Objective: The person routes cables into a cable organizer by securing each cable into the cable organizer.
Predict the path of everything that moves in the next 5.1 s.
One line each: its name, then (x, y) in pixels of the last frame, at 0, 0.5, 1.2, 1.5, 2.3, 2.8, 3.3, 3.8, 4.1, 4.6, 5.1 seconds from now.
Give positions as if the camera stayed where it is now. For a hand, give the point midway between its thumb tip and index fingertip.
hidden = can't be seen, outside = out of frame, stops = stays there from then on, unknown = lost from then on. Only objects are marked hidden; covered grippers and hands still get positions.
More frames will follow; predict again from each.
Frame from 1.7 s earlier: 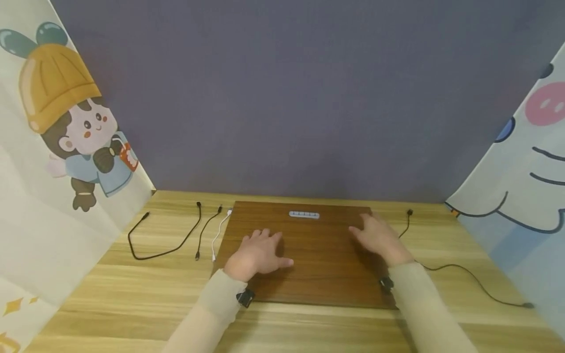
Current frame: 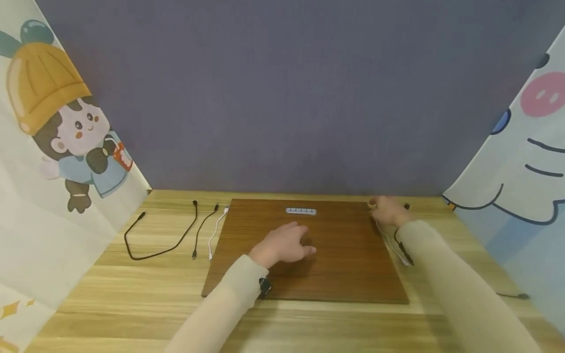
short white cable: (389, 241) (388, 241) (386, 235) (385, 237) (375, 242) (372, 241) (356, 242) (341, 239) (332, 235) (321, 234) (313, 230)
left hand: (314, 242) (321, 236) (331, 234) (337, 233) (358, 233) (367, 233) (362, 237) (347, 244) (336, 244) (321, 244) (315, 242)
right hand: (374, 207) (375, 211) (377, 217) (379, 215) (361, 212) (357, 207) (359, 206) (355, 208) (349, 206) (339, 203) (328, 197)

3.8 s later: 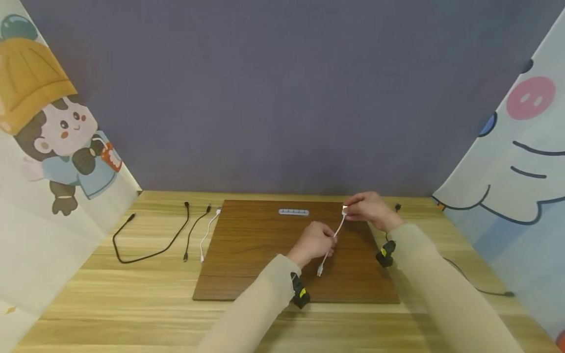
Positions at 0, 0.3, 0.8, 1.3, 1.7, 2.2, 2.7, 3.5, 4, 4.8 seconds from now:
short white cable: (333, 240) (325, 237) (314, 235) (306, 232) (304, 229) (300, 227) (299, 225) (299, 226) stops
left hand: (339, 244) (328, 245) (314, 245) (307, 243) (306, 243) (305, 239) (305, 238) (299, 241) (300, 243) (301, 249)
right hand: (347, 208) (342, 207) (332, 204) (320, 198) (311, 196) (305, 196) (302, 199) (301, 202) stops

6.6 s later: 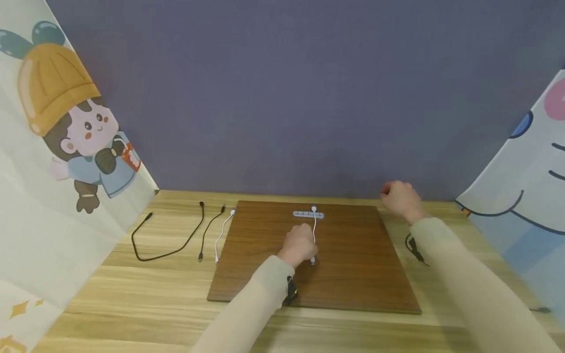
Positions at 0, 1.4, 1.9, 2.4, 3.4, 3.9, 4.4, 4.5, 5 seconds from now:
long black cable: (539, 310) hidden (436, 277) (433, 284) (417, 270) (406, 271) (392, 272) (391, 272) (377, 272)
left hand: (314, 253) (315, 252) (315, 253) (315, 252) (316, 253) (315, 254) (315, 250) (318, 246) (339, 238)

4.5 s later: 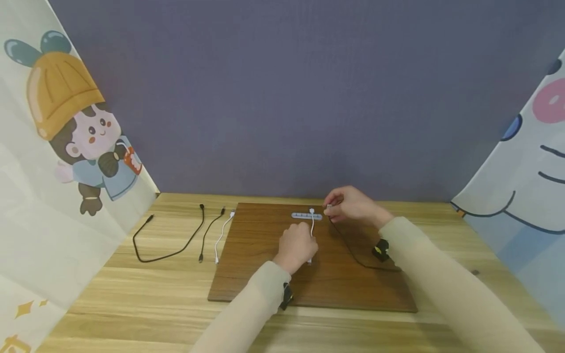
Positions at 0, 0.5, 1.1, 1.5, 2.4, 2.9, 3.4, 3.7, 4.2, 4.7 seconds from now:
long black cable: (385, 270) (372, 270) (365, 268) (363, 265) (357, 264) stops
left hand: (316, 246) (336, 238) (329, 240) (326, 241) (325, 247) (324, 248) (326, 251) (324, 251) (322, 256) (319, 255)
right hand: (328, 210) (323, 200) (329, 194) (325, 192) (320, 203) (320, 207) (318, 208) (318, 208) (320, 219) (326, 231)

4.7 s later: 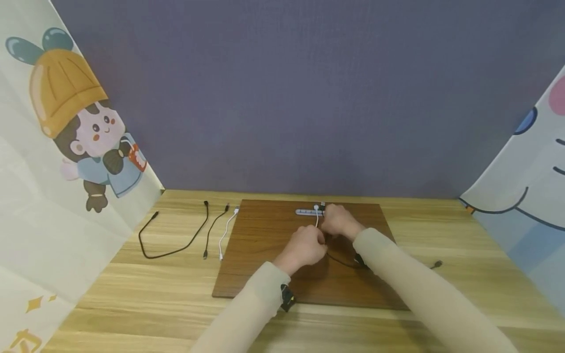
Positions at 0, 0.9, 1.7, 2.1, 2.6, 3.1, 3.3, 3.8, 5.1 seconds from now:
long black cable: (360, 267) (400, 249) stops
short white cable: (225, 233) (225, 233) hidden hidden hidden hidden hidden (236, 224) (251, 232)
left hand: (324, 253) (287, 216) (253, 205) (243, 202) (243, 209) (242, 210) (242, 212) (240, 210) (267, 202)
right hand: (332, 229) (334, 239) (333, 241) (335, 240) (335, 240) (334, 241) (334, 241) (335, 240) (302, 234)

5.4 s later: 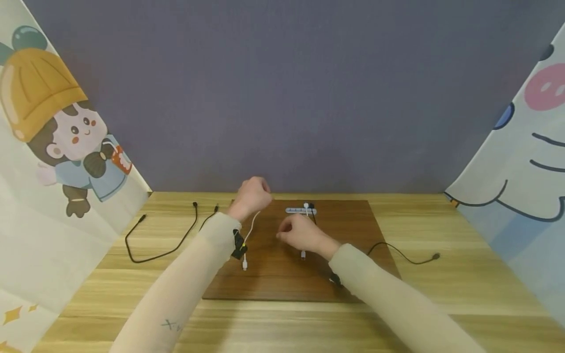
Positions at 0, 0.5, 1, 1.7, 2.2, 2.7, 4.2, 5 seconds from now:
short white cable: (250, 231) (269, 226) (279, 223) (291, 220) (296, 218) (301, 220) (300, 228) (299, 229)
left hand: (269, 198) (283, 186) (289, 186) (295, 181) (300, 180) (303, 188) (301, 200) (274, 199)
right hand: (279, 238) (269, 251) (280, 252) (295, 254) (296, 250) (302, 253) (303, 259) (298, 258)

